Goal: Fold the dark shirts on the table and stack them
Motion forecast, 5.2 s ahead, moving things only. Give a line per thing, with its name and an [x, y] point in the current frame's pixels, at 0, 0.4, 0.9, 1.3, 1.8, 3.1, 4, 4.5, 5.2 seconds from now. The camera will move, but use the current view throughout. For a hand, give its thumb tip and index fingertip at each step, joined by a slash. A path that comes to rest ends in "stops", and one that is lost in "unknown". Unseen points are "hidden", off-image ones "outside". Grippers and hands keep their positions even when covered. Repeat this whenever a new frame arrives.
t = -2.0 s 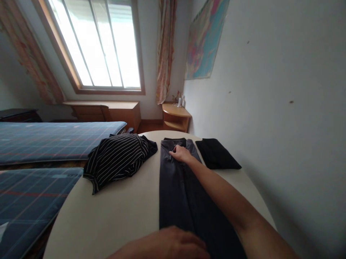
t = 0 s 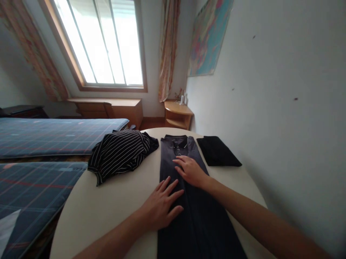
dark navy polo shirt: [189, 198] [187, 198] [185, 190] [185, 190] [185, 191] [184, 191] [184, 190] [183, 192] [184, 200]
left hand: [182, 210]/[185, 191] [177, 197]/[181, 186] [185, 229]/[195, 226] [195, 246]/[199, 244] outside/[200, 255] [192, 257]/[191, 258] outside/[193, 258] outside outside
right hand: [176, 167]/[172, 162] [177, 166]/[174, 157] [184, 161]/[180, 156] [187, 170]/[182, 164] [187, 170]/[182, 164] [184, 148]/[180, 148] [185, 146]/[183, 146] [182, 147]/[180, 147] [178, 167]/[181, 157]

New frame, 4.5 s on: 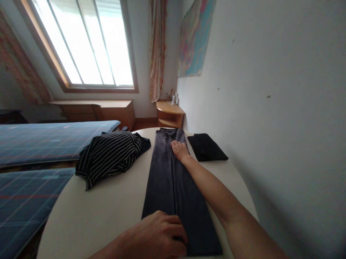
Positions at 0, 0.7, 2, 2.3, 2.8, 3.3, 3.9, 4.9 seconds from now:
dark navy polo shirt: [175, 187] [176, 195] [174, 182] [176, 188] [177, 185] [177, 178] stops
left hand: [181, 257]/[179, 254] outside unknown
right hand: [173, 145]/[172, 145] [170, 164]/[173, 155] [172, 141]/[176, 137] [166, 158]/[173, 150] [166, 156]/[168, 149] [169, 149]/[172, 143] [179, 214]/[176, 192] [195, 219]/[183, 209]

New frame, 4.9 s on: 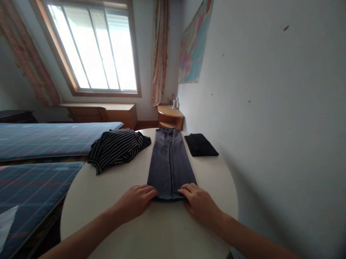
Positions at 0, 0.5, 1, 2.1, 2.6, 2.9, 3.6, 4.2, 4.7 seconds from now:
dark navy polo shirt: [170, 165] [171, 167] [171, 162] [173, 177] [175, 194] stops
left hand: [153, 197]/[159, 198] [155, 177]/[162, 175] [158, 165]/[162, 164] [158, 163]/[160, 163] [159, 177]/[160, 178] [158, 166]/[159, 164] [155, 152]/[154, 155] [162, 154]/[159, 148] [158, 169]/[158, 168]
right hand: [186, 197]/[176, 191] [193, 186]/[192, 186] [182, 165]/[180, 164] [182, 163]/[180, 161] [189, 180]/[187, 180] [186, 167]/[185, 166] [181, 164]/[183, 167] [183, 167]/[183, 167] [186, 169]/[184, 168]

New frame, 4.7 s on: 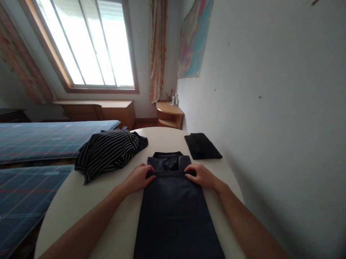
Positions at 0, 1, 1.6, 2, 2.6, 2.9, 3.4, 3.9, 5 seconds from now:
dark navy polo shirt: [174, 205] [172, 205] [169, 200] [169, 202] [169, 200] [170, 201] [165, 187] [163, 185] [166, 178]
left hand: [155, 176]/[155, 174] [152, 168]/[154, 167] [149, 158]/[149, 156] [148, 160]/[149, 157] [148, 158]/[148, 152] [180, 188]/[177, 174] [167, 189]/[170, 180] [175, 197]/[173, 172] [166, 203]/[180, 197]
right hand: [186, 176]/[184, 174] [186, 166]/[183, 164] [179, 155]/[177, 150] [177, 159]/[174, 155] [176, 154]/[174, 148] [170, 163]/[168, 159] [188, 161]/[193, 166] [170, 169]/[170, 161] [186, 160]/[184, 155]

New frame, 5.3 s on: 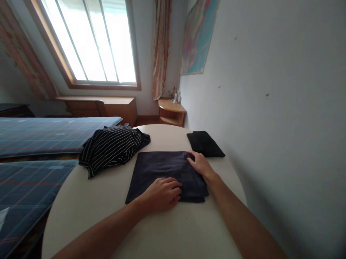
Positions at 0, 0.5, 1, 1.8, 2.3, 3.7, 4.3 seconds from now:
dark navy polo shirt: [168, 174] [167, 174] [166, 175] [170, 181] [171, 179] [174, 175] [157, 184]
left hand: [179, 198]/[181, 195] [182, 194]/[183, 195] [184, 204]/[193, 196] [170, 174]/[167, 159] [173, 183]/[171, 164] [150, 165]/[153, 161] [141, 155]/[144, 151]
right hand: [188, 158]/[186, 152] [190, 154]/[187, 147] [190, 156]/[195, 155] [191, 158]/[191, 152] [190, 155]/[187, 153] [184, 147]/[181, 141] [150, 165]/[148, 162]

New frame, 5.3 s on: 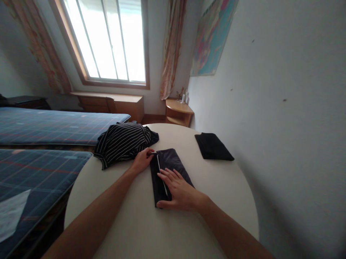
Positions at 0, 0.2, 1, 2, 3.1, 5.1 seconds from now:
dark navy polo shirt: [169, 176] [169, 176] [170, 177] [171, 180] [185, 186] [211, 143]
left hand: [154, 154]/[154, 152] [154, 154]/[154, 152] [155, 159]/[153, 162] [167, 170]/[167, 157] [177, 172]/[177, 160] [173, 174]/[171, 163]
right hand: [157, 209]/[156, 176] [158, 209]/[157, 175] [175, 189]/[170, 184] [171, 173]/[174, 159] [185, 165]/[182, 159] [211, 136]/[212, 137]

